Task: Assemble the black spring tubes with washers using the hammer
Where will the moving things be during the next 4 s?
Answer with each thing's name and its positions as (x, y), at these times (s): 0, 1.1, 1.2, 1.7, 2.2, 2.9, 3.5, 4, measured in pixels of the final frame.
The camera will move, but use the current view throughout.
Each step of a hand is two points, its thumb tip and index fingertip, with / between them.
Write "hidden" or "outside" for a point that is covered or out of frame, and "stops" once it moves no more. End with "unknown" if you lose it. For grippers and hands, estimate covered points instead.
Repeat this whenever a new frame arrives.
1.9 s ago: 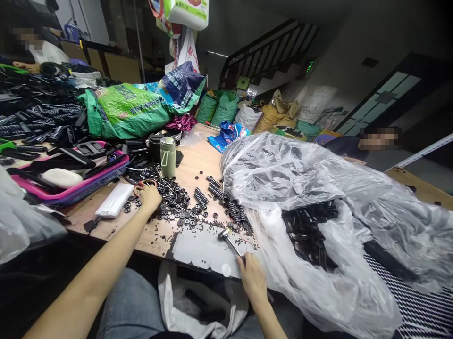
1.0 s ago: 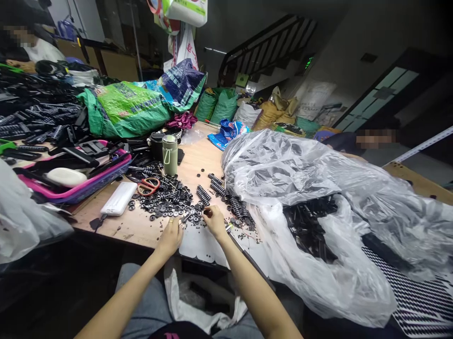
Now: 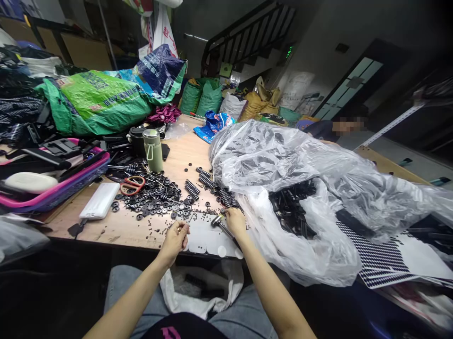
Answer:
metal rod with black washers: (188, 220) (195, 221) (195, 223) (195, 225) (196, 222) (202, 225) (204, 230) (200, 228)
left hand: (189, 224)/(189, 226) (200, 228)/(201, 219) (197, 226)/(199, 219) (199, 226)/(201, 221) (199, 225)/(200, 220) (207, 227)/(207, 217) (209, 230)/(210, 222) (205, 227)/(207, 228)
right hand: (226, 212)/(222, 212) (210, 211)/(207, 211) (209, 205)/(207, 202) (203, 218)/(203, 212) (218, 211)/(215, 210) (209, 218)/(208, 222) (216, 225)/(210, 227) (221, 212)/(222, 207)

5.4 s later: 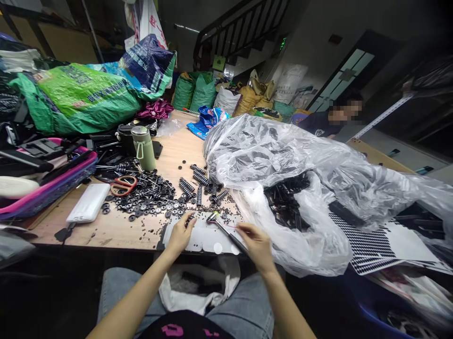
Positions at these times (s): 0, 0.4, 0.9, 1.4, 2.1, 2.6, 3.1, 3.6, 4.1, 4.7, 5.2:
metal rod with black washers: (189, 220) (190, 218) (197, 227) (198, 226) (195, 217) (197, 222) (197, 223) (192, 219) (198, 220) (195, 219) (195, 224)
black washer: hidden hidden hidden hidden (214, 205) (201, 217) (201, 219) hidden hidden hidden hidden
black washer: hidden hidden hidden hidden hidden hidden hidden (210, 204) (203, 215) hidden hidden
left hand: (195, 219)/(196, 213) (194, 219)/(194, 213) (202, 228)/(204, 219) (202, 228)/(204, 216) (197, 219)/(195, 212) (202, 223)/(202, 215) (202, 223)/(202, 214) (197, 218)/(199, 212) (202, 221)/(204, 213) (199, 221)/(199, 211) unknown
right hand: (241, 232)/(239, 227) (286, 249)/(285, 246) (215, 217)/(213, 218) (207, 223)/(204, 222) (215, 206)/(214, 207) (205, 216)/(204, 216) (204, 218)/(201, 218) (210, 207)/(209, 203) (207, 218)/(202, 214) (264, 199)/(262, 193) (259, 206)/(258, 206)

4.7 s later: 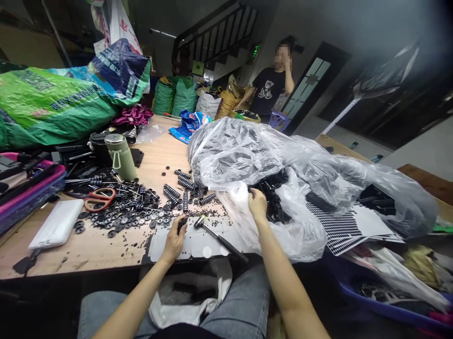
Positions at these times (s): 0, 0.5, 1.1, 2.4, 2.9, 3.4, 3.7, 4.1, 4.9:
small hammer: (221, 239) (221, 239) (221, 239) (221, 239) (221, 239) (221, 239) (214, 234) (201, 231) (219, 230)
metal rod with black washers: (181, 225) (181, 231) (181, 240) (186, 243) (182, 247) (184, 233) (183, 232) (176, 237) (190, 261)
black plastic channel: hidden (245, 191) (194, 231) (190, 239) (186, 243) (186, 234) (186, 230) (174, 237) (188, 261)
right hand: (247, 197)/(245, 192) (243, 204)/(242, 205) (191, 255)/(197, 209) (185, 268)/(190, 216) (183, 269)/(183, 220) (189, 253)/(189, 223) (220, 238)/(223, 240) (208, 242)/(207, 249) (223, 235)/(227, 240)

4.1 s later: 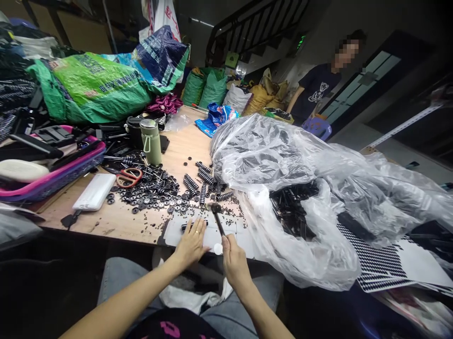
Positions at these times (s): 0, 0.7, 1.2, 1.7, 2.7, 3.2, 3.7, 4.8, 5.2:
small hammer: (222, 231) (235, 231) (241, 243) stops
metal rod with black washers: (190, 227) (200, 253) hidden hidden hidden hidden hidden hidden hidden
black plastic channel: (188, 227) (198, 253) hidden hidden hidden hidden hidden hidden hidden
black spring-like washer tube: (192, 182) (190, 181) (193, 191) (203, 210) (199, 218) (199, 221) (180, 214) (193, 237) (194, 236)
black plastic channel: hidden hidden (277, 205) (277, 206) (219, 302) (210, 293) (200, 287) (214, 238) (200, 236)
left hand: (205, 241)/(205, 223) (191, 194)/(195, 192) (193, 190)/(196, 191) (210, 215)/(209, 212) (210, 220)/(205, 221) (196, 229)/(197, 217) (185, 214)/(185, 214) (199, 218)/(204, 215) (200, 216)/(204, 219)
right hand: (222, 240)/(220, 247) (237, 237)/(240, 243) (281, 210)/(279, 210) (273, 213)/(278, 216) (218, 232)/(214, 228) (211, 266)/(211, 267) (209, 301)/(205, 288) (203, 261)/(219, 218) (195, 259)/(203, 215)

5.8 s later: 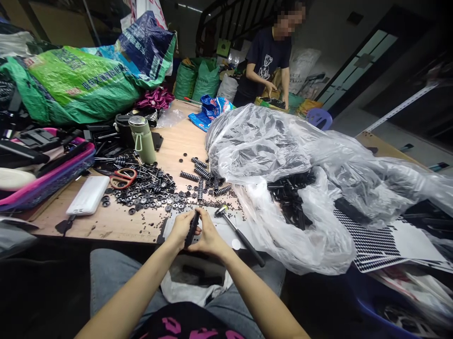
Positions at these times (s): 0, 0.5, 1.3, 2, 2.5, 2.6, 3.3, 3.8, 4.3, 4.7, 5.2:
small hammer: (240, 235) (234, 229) (196, 242) (240, 235) stops
black spring-like washer tube: (191, 230) (196, 221) (200, 252) (205, 286) hidden hidden hidden hidden hidden hidden hidden
black plastic channel: (193, 229) (199, 220) (203, 251) (207, 285) hidden hidden hidden hidden hidden hidden hidden
black spring-like washer tube: (200, 189) (200, 189) (200, 189) (200, 191) (200, 209) (197, 210) (105, 39) (156, 82) (177, 196) (184, 229) (189, 227)
black plastic channel: hidden hidden hidden hidden (280, 194) (281, 196) (141, 45) (159, 71) (185, 214) (199, 226) (200, 231)
left hand: (195, 211)/(200, 213) (188, 225)/(200, 217) (201, 232)/(207, 218) (201, 194)/(201, 195) (204, 210)/(203, 209) (203, 208)/(203, 210) (132, 24)/(147, 49) (174, 77)/(167, 79) (190, 199)/(182, 202) (195, 210)/(194, 213) (193, 209)/(200, 206)
right hand: (190, 249)/(196, 209) (229, 227)/(234, 223) (195, 241)/(196, 240) (251, 212)/(250, 211) (281, 187)/(283, 195) (282, 191)/(284, 196) (186, 218)/(147, 227) (153, 238)/(75, 283) (203, 230)/(197, 213) (193, 252)/(201, 202) (195, 261)/(205, 208)

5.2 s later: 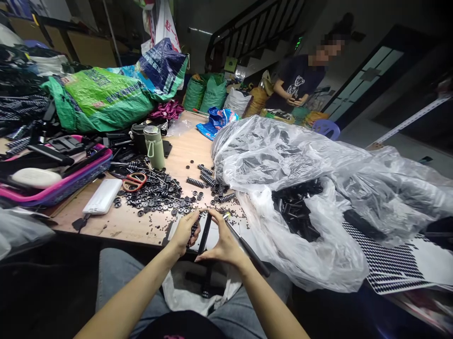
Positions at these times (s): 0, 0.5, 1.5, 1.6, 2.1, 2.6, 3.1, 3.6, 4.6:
small hammer: (244, 244) (244, 244) (238, 234) (236, 232) (221, 225) (226, 227) (248, 240) stops
black spring-like washer tube: (194, 229) (197, 234) (202, 222) (201, 224) (191, 229) (210, 237) hidden hidden hidden
black plastic channel: (205, 234) (201, 233) (205, 221) (204, 223) (190, 229) (212, 237) hidden hidden hidden
black spring-like washer tube: (195, 182) (195, 182) (195, 182) (195, 182) (195, 182) (195, 182) (197, 182) (226, 198) (201, 227)
black plastic channel: hidden hidden hidden hidden hidden hidden hidden (270, 204) (213, 230)
left hand: (199, 213)/(205, 211) (201, 214)/(205, 218) (194, 228)/(205, 222) (194, 228)/(204, 222) (209, 240)/(210, 222) (207, 231)/(212, 227) (203, 187)/(205, 184) (223, 201)/(222, 205) (209, 209)/(213, 209)
right hand: (198, 263)/(210, 211) (196, 261)/(206, 211) (236, 233)/(241, 234) (239, 232)/(240, 238) (219, 231)/(216, 237) (228, 228)/(228, 235) (264, 211)/(263, 212) (262, 202)/(262, 203) (205, 256)/(218, 208)

